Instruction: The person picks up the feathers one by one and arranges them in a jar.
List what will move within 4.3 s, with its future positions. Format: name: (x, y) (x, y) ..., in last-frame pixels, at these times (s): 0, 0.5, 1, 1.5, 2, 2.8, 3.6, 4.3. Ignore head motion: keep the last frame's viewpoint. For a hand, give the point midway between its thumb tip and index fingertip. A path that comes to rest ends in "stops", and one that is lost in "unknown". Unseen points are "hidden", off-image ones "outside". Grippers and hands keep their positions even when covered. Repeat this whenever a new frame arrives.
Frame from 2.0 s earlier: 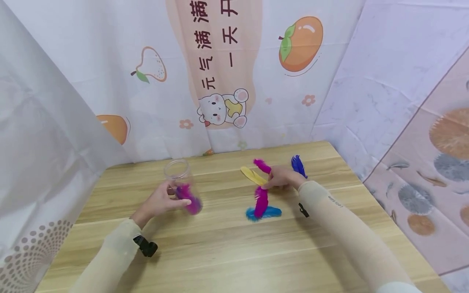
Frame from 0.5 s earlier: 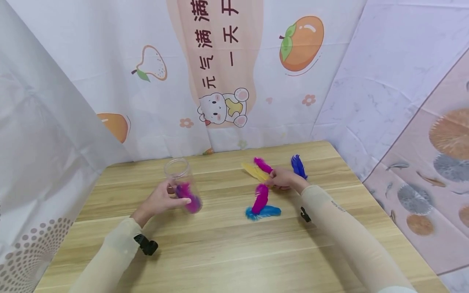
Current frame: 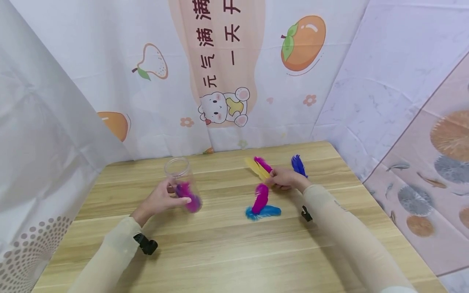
yellow feather: (257, 168) (243, 171) (241, 174) (232, 175) (231, 175) (217, 166) (200, 153) (182, 145)
right hand: (267, 184) (258, 172) (249, 165) (239, 162) (231, 158) (217, 154) (195, 136) (175, 127)

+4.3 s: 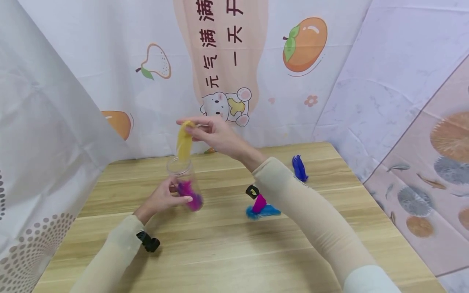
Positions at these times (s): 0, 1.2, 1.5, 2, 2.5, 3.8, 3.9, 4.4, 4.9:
yellow feather: (184, 144) (176, 154) (179, 161) (180, 163) (182, 170) (187, 193) stops
right hand: (178, 126) (164, 139) (167, 146) (164, 151) (165, 156) (187, 147) (195, 149) (227, 164) (253, 182)

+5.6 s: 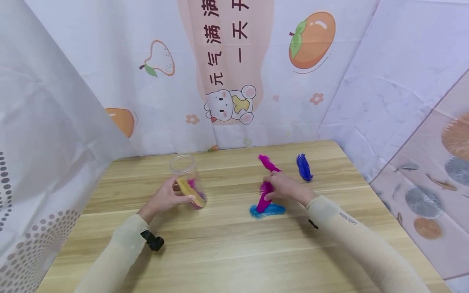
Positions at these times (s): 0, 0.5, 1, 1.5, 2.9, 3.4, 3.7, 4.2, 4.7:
broad magenta feather: (265, 199) (269, 199) (267, 199) (269, 199) (266, 196) (261, 191) (259, 190) (257, 188) (255, 188)
right hand: (263, 193) (264, 193) (265, 194) (266, 195) (259, 191) (253, 187) (250, 185) (247, 181) (246, 182)

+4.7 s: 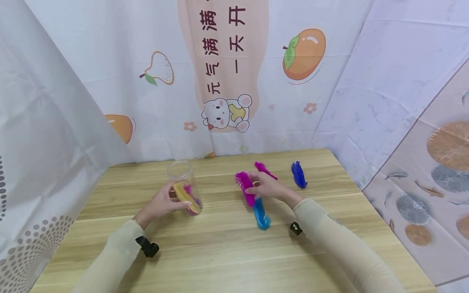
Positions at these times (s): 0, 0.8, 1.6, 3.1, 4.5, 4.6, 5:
broad magenta feather: (247, 189) (240, 185) (229, 179) (201, 165) (187, 156) (186, 154) (179, 150)
right hand: (241, 187) (235, 184) (223, 180) (195, 166) (179, 156) (178, 154) (172, 150)

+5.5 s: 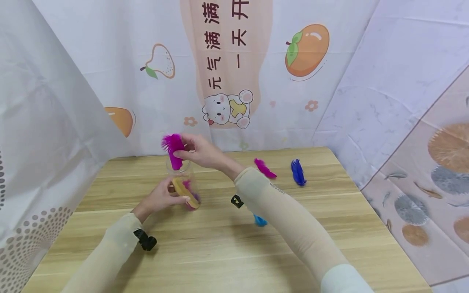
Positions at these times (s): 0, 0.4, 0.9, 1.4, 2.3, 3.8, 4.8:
broad magenta feather: (174, 151) (177, 152) (180, 161) (192, 192) stops
right hand: (168, 150) (170, 152) (170, 154) (168, 155) (195, 166) (252, 218) (261, 220)

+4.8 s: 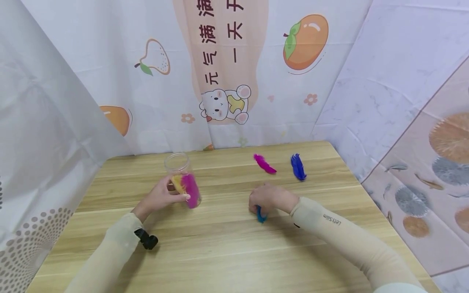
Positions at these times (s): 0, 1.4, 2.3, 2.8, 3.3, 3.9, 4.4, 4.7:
light blue feather: (259, 212) (249, 201) (217, 188) (210, 180) (201, 163) (188, 153) (176, 150) (173, 145)
right hand: (261, 216) (240, 208) (213, 184) (207, 178) (196, 160) (178, 146) (165, 143) (162, 139)

